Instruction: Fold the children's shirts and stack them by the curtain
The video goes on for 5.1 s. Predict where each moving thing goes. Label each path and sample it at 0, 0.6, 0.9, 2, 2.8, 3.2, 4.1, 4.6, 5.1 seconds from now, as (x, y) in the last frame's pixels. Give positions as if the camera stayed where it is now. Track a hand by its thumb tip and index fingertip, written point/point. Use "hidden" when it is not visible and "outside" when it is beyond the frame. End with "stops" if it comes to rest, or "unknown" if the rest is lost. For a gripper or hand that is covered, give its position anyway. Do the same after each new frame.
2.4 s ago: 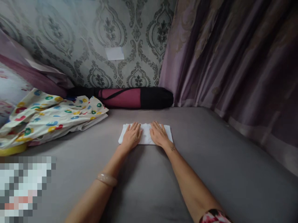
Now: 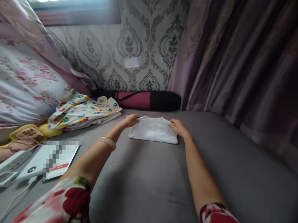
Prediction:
folded white shirt: (153, 129) (153, 134) (151, 143) (149, 143) stops
left hand: (139, 121)/(140, 120) (132, 129)/(136, 129) (127, 149)/(135, 149) (150, 141)/(150, 135) (147, 141)/(148, 135) (146, 140)/(146, 134) (141, 138)/(140, 132) (138, 137)/(136, 131) (132, 133)/(134, 129)
right hand: (170, 124)/(168, 123) (175, 137)/(171, 136) (178, 155)/(170, 153) unknown

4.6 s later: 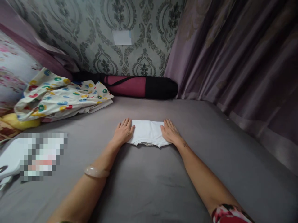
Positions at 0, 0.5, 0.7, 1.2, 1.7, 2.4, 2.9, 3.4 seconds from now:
left hand: (134, 126)/(132, 120) (128, 122)/(129, 118) (127, 124)/(130, 120) (127, 123)/(129, 120) (126, 123)/(128, 119) (123, 122)/(127, 118) stops

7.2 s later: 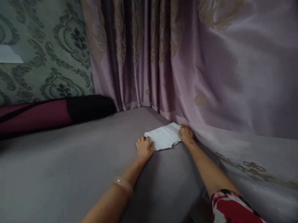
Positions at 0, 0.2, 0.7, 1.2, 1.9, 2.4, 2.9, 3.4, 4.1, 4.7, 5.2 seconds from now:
folded white shirt: (164, 136) (164, 136) (145, 144) stops
colorful letter-print shirt: outside outside outside outside outside outside outside outside outside (46, 148) (67, 159)
left hand: (152, 143)/(150, 138) (147, 143)/(145, 138) (116, 145)/(115, 141) (65, 160)/(63, 160) outside unknown
right hand: (183, 129)/(181, 127) (183, 130)/(183, 128) (159, 134)/(158, 130) (108, 153)/(103, 149) (71, 170)/(75, 163) (71, 170)/(74, 164) (70, 170)/(74, 164) (71, 170)/(74, 164) (66, 168)/(70, 159) (77, 146)/(76, 147) (100, 142)/(95, 144)

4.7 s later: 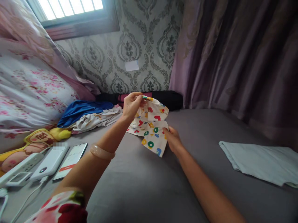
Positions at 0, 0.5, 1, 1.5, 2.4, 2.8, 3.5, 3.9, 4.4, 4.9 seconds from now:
colorful letter-print shirt: (150, 123) (159, 134) (157, 143) (155, 141) (156, 140) (154, 139) (156, 139) (157, 140) stops
left hand: (143, 96)/(143, 95) (139, 122)/(135, 129) (135, 128)/(135, 134) (147, 137)/(143, 140) (142, 130)/(141, 133) (142, 130)/(137, 133) (141, 130)/(142, 129) (146, 135)/(146, 133) (142, 130)/(142, 132) (140, 128)/(137, 137)
right hand: (162, 128)/(160, 128) (183, 132)/(177, 132) (172, 136)/(172, 139) (160, 135)/(162, 137) (159, 134)/(162, 134) (165, 133)/(162, 131) (165, 129)/(163, 128) (163, 129)/(162, 128) (163, 130)/(161, 128) (164, 130)/(165, 133)

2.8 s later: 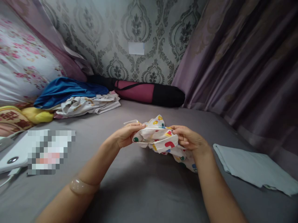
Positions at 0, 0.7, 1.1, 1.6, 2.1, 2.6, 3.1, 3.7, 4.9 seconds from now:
colorful letter-print shirt: (161, 138) (162, 138) (163, 139) (163, 138) (164, 139) (162, 139) (158, 122) (156, 90) (165, 88)
left hand: (147, 126)/(141, 129) (146, 126)/(145, 124) (151, 132)/(149, 129) (146, 125)/(144, 127) (144, 123)/(139, 132) (141, 141)/(140, 139) (133, 103)/(132, 102) (118, 48)/(121, 53) (128, 46)/(130, 46)
right hand: (172, 133)/(168, 130) (173, 128)/(170, 127) (171, 128)/(169, 127) (172, 129)/(167, 126) (170, 129)/(169, 132) (175, 145)/(169, 142) (185, 110)/(182, 112) (205, 64)/(197, 67) (215, 50)/(208, 56)

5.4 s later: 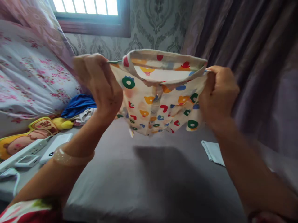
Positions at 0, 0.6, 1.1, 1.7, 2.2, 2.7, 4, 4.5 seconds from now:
colorful letter-print shirt: (157, 102) (147, 156) (148, 155) (148, 144) stops
right hand: (215, 73)/(200, 68) (184, 104)/(179, 106) (169, 128)/(167, 128) (167, 122)/(165, 123) (167, 122)/(169, 123) (172, 120)/(171, 122) (160, 120)/(160, 121) (164, 125)/(164, 122)

